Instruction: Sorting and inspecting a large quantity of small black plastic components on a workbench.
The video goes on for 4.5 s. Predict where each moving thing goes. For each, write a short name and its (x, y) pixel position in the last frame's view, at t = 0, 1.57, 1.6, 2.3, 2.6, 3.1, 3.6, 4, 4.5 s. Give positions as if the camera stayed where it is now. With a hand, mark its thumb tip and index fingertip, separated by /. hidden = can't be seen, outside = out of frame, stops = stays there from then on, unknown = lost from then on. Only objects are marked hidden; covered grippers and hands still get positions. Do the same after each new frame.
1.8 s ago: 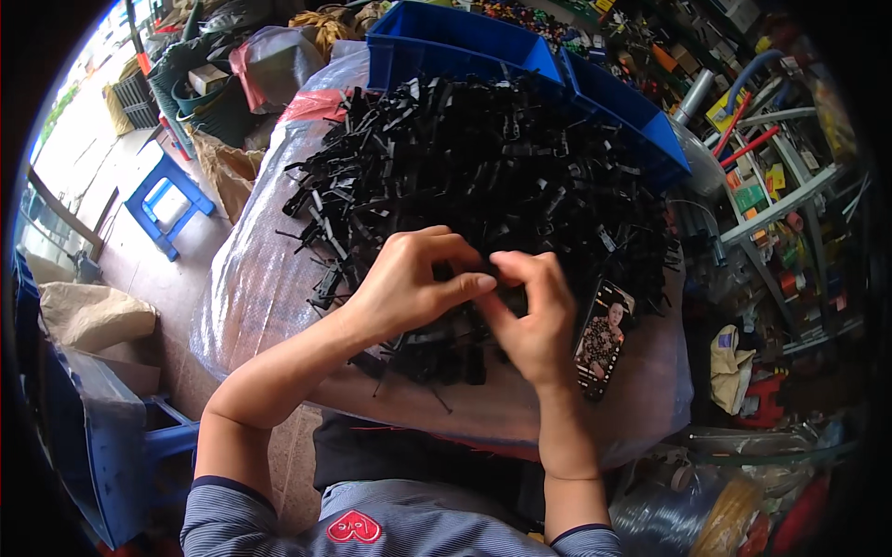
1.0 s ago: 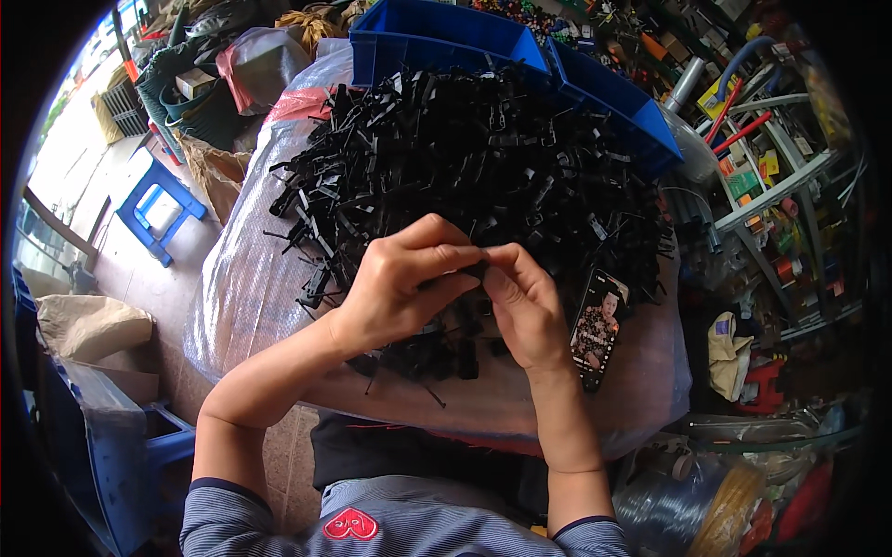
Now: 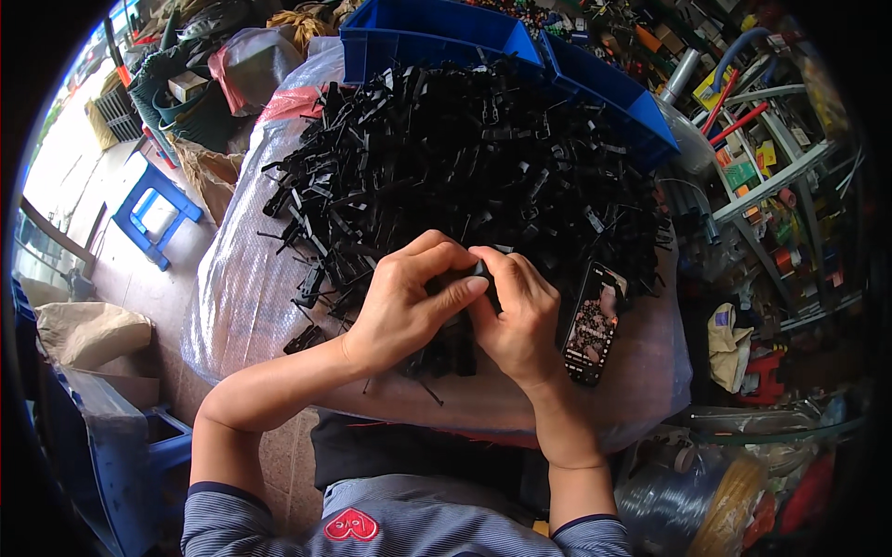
small black plastic part: hidden (489, 242) (477, 254) (480, 268) (484, 259) (478, 272) (475, 274) (474, 252) (477, 267)
left hand: (480, 290)/(467, 272) (458, 242)/(460, 245) (465, 257)/(468, 258) (470, 292)/(473, 256) (471, 268)/(464, 253) (472, 288)/(479, 260) (465, 289)/(474, 263) (455, 246)/(454, 238) (475, 282)/(460, 265)
right hand: (477, 282)/(479, 248) (514, 255)/(510, 237) (499, 260)/(497, 242) (516, 261)/(516, 228) (509, 265)/(507, 232) (495, 275)/(501, 262) (501, 271)/(493, 260) (475, 302)/(482, 248) (474, 282)/(482, 240)

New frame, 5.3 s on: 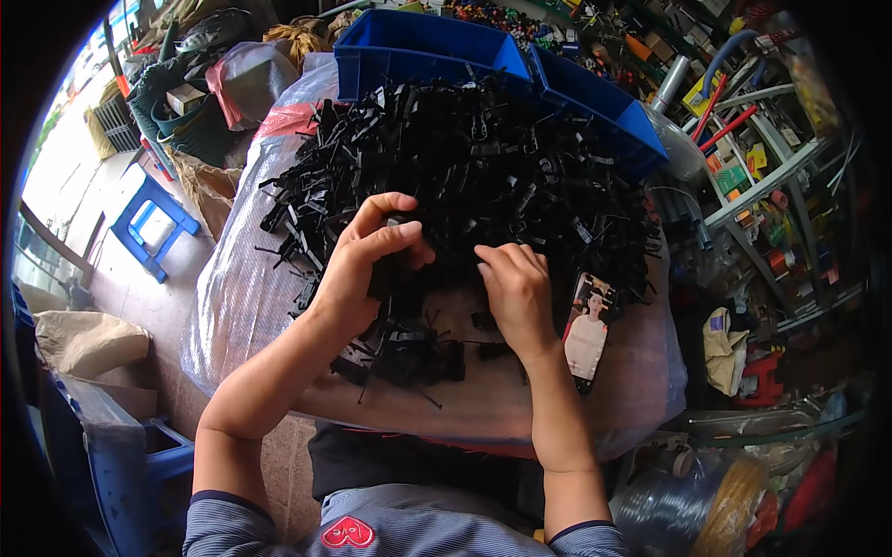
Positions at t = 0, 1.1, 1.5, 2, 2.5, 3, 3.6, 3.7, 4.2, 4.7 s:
small black plastic part: hidden (495, 276) (463, 267) (438, 260) (464, 293) (454, 266) (460, 267) (444, 247) hidden hidden
left hand: (410, 229)/(406, 217) (461, 308)/(495, 283) (445, 275)/(444, 251) (456, 276)/(447, 261) (460, 309)/(463, 279) (448, 262)/(448, 265) (457, 275)/(449, 265) (437, 256)/(432, 250) outside (447, 282)/(470, 231)
right hand: (486, 270)/(481, 247) (505, 254)/(499, 258) (486, 270)/(491, 265) (500, 271)/(509, 242) (486, 285)/(474, 282) (462, 306)/(472, 256) (459, 281)/(464, 248) (446, 270)/(458, 221) (487, 259)/(496, 238) (472, 276)/(473, 258)

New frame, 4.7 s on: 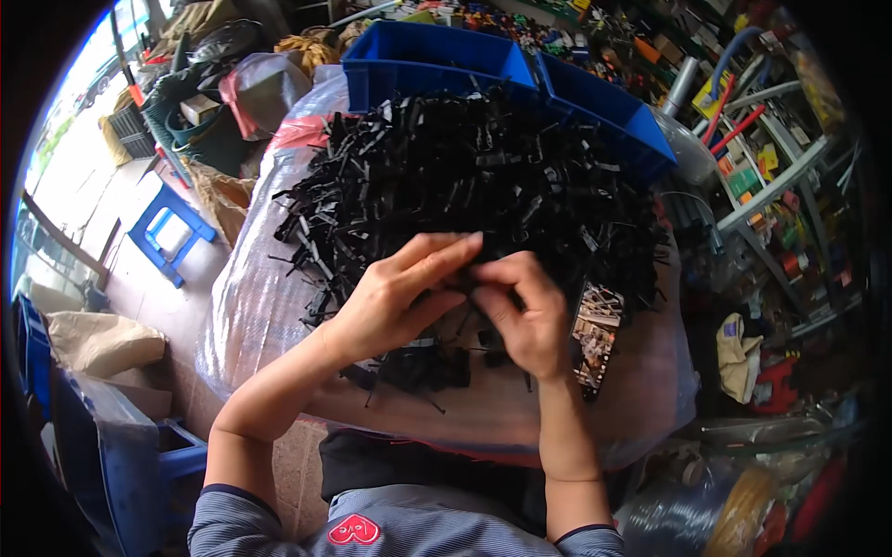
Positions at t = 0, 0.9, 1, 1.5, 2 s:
small black plastic part: (463, 283) (455, 301) (455, 298) (456, 293) (370, 218)
left hand: (456, 294)/(478, 245) (445, 313)/(450, 287) (444, 310)/(447, 285) (454, 306)/(451, 298) (362, 224)/(365, 210)
right hand: (481, 288)/(482, 271) (470, 303)/(467, 296) (467, 304)/(465, 291) (463, 307)/(463, 273) (427, 407)/(407, 359)

